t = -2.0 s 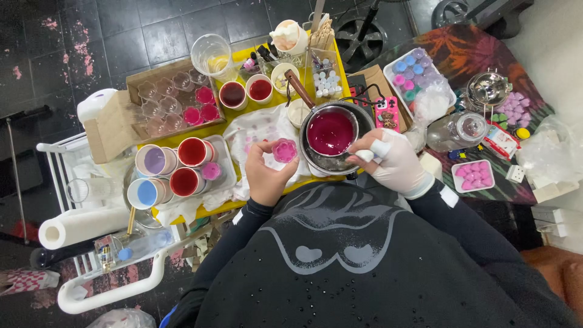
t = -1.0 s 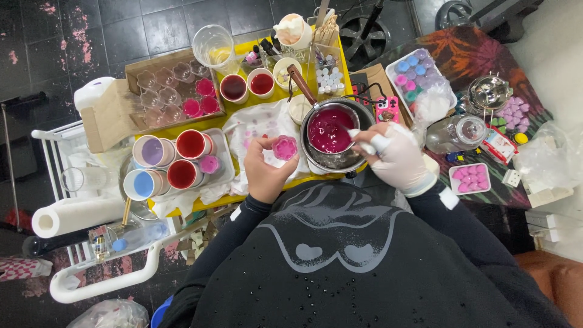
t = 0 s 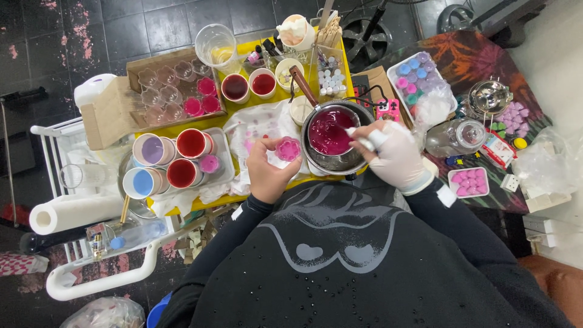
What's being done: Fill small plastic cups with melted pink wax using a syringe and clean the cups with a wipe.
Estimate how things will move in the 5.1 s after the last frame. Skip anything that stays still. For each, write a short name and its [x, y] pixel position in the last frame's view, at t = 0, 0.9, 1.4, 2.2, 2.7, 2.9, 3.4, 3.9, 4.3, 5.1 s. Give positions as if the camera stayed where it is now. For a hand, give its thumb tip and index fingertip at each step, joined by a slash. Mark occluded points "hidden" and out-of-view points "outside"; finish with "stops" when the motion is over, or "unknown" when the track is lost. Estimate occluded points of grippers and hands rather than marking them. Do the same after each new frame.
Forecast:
small flower-shaped plastic cup with pink wax: [288, 149] [288, 149] [287, 150] [289, 148] [294, 146] [298, 143] [312, 132] [332, 126] [321, 130] [313, 134]
long metal spoon with white wrapped handle: [353, 134] [360, 140] [367, 129] [366, 121] [366, 125] [367, 123] [389, 113] [388, 117] [393, 106] [386, 112]
left hand: [297, 157]/[280, 145] [297, 156]/[280, 143] [297, 157]/[278, 145] [300, 156]/[281, 143] [303, 154]/[285, 140] [306, 151]/[289, 136] [319, 144]/[303, 127] [340, 141]/[326, 121] [330, 142]/[315, 124] [321, 146]/[304, 127]
right hand: [352, 145]/[355, 136] [361, 145]/[366, 139] [375, 125]/[375, 124] [379, 112]/[379, 112] [380, 113]/[380, 113] [382, 111]/[382, 111] [412, 98]/[411, 98] [411, 109]/[413, 106] [416, 99]/[418, 99] [405, 99]/[408, 98]

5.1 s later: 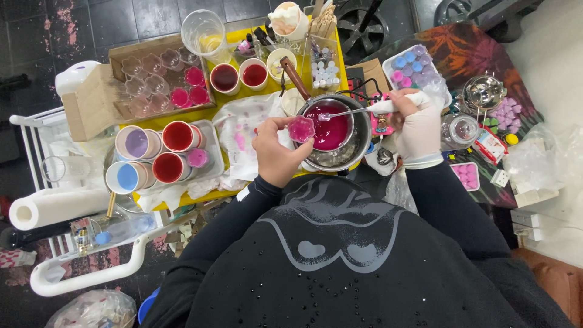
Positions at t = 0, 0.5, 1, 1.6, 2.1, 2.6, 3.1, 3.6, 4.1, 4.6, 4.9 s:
small flower-shaped plastic cup with pink wax: [302, 129] [318, 122] [308, 125] [296, 128] [316, 125] [312, 127] [303, 130] [314, 127] [310, 130] stops
long metal spoon with white wrapped handle: [375, 108] [374, 115] [366, 112] [370, 108] [369, 117] [372, 111] [366, 115] [371, 119] [382, 114] [368, 119] [382, 114]
left hand: [309, 142]/[292, 123] [326, 138]/[311, 117] [317, 138]/[300, 118] [304, 140]/[288, 121] [324, 138]/[309, 118] [320, 140]/[304, 121] [311, 143]/[293, 125] [321, 140]/[306, 121] [318, 143]/[301, 126] [314, 145]/[298, 127] [319, 145]/[303, 127]
right hand: [395, 95]/[398, 95] [396, 108]/[397, 106] [378, 105]/[381, 105] [388, 96]/[389, 96] [391, 108]/[392, 106] [387, 105]/[389, 101] [383, 104]/[383, 104] [394, 109]/[395, 109] [399, 110]/[403, 108] [386, 108]/[386, 110] [407, 103]/[409, 105]

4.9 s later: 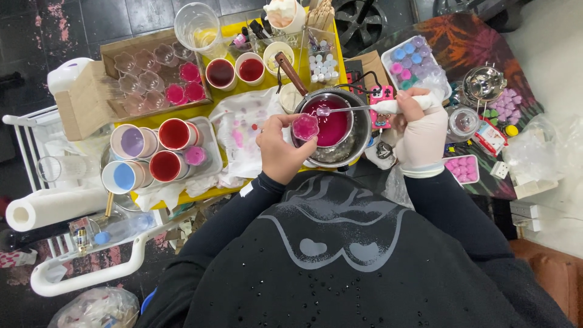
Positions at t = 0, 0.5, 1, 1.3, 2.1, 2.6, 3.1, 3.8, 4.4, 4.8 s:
small flower-shaped plastic cup with pink wax: [305, 127] [311, 128] [306, 129] [305, 130] [314, 131] [310, 132] [315, 129] [311, 129] [309, 129] [317, 128]
long metal spoon with white wrapped handle: [377, 108] [375, 123] [361, 119] [371, 112] [387, 118] [365, 116] [388, 110] [375, 112] [376, 108] [373, 122]
left hand: [313, 140]/[297, 121] [319, 142]/[305, 121] [314, 142]/[298, 123] [314, 142]/[297, 123] [321, 145]/[307, 124] [318, 144]/[303, 125] [323, 143]/[308, 124] [319, 143]/[303, 124] [318, 142]/[301, 123] [324, 143]/[310, 122]
right hand: [402, 95]/[404, 97] [396, 127]/[399, 125] [374, 110]/[376, 111] [391, 102]/[392, 104] [414, 116]/[416, 114] [380, 105]/[382, 106] [417, 99]/[419, 101] [392, 105]/[394, 103] [396, 98]/[398, 99] [399, 114]/[399, 114]

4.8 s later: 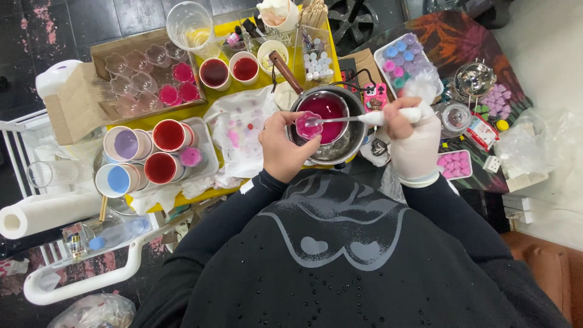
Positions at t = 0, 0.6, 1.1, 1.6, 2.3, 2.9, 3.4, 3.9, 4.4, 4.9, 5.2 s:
long metal spoon with white wrapped handle: [365, 118] [361, 111] [370, 107] [363, 130] [357, 114] [375, 114] [384, 109] [360, 112] [376, 110] [379, 110] [358, 115]
right hand: [391, 110]/[391, 110] [372, 105]/[375, 102] [393, 97]/[393, 99] [386, 131]/[389, 130] [372, 104]/[374, 105] [403, 105]/[404, 106] [405, 109]/[410, 109] [378, 101]/[380, 103] [404, 100]/[406, 103] [400, 108]/[403, 107] [369, 106]/[372, 106]

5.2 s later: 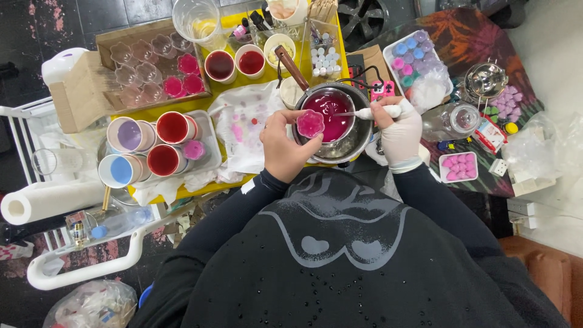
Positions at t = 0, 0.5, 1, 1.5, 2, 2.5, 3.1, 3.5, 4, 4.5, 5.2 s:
small flower-shaped plastic cup with pink wax: [310, 123] [311, 123] [322, 124] [310, 121] [301, 119] [310, 119] stops
long metal spoon with white wrapped handle: [363, 114] [382, 102] [375, 122] [371, 107] [371, 105] [364, 121] [363, 111] [370, 106] [366, 121] [371, 110] [381, 101]
right hand: [374, 105]/[377, 105] [409, 92]/[411, 93] [398, 122]/[401, 120] [385, 106]/[388, 104] [394, 96]/[396, 98] [387, 120]/[388, 119] [375, 109]/[378, 107] [391, 98]/[392, 101] [390, 118]/[391, 117] [386, 107]/[389, 104] [409, 92]/[410, 94]

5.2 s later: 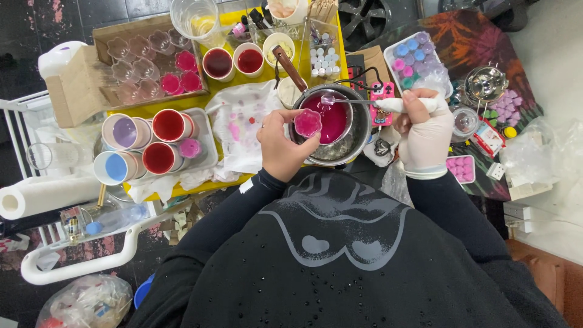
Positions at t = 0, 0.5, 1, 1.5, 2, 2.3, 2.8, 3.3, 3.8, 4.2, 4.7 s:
long metal spoon with white wrapped handle: [382, 104] [378, 124] [360, 117] [379, 105] [378, 120] [365, 115] [379, 105] [364, 130] [364, 114] [369, 111] [376, 125]
right hand: [410, 95]/[411, 97] [402, 130]/[406, 126] [371, 109]/[374, 111] [408, 97]/[411, 97] [404, 125]/[407, 123] [379, 110]/[382, 109] [404, 98]/[405, 100] [383, 137]/[388, 136] [376, 112]/[379, 110] [389, 104]/[391, 106] [402, 127]/[404, 123]

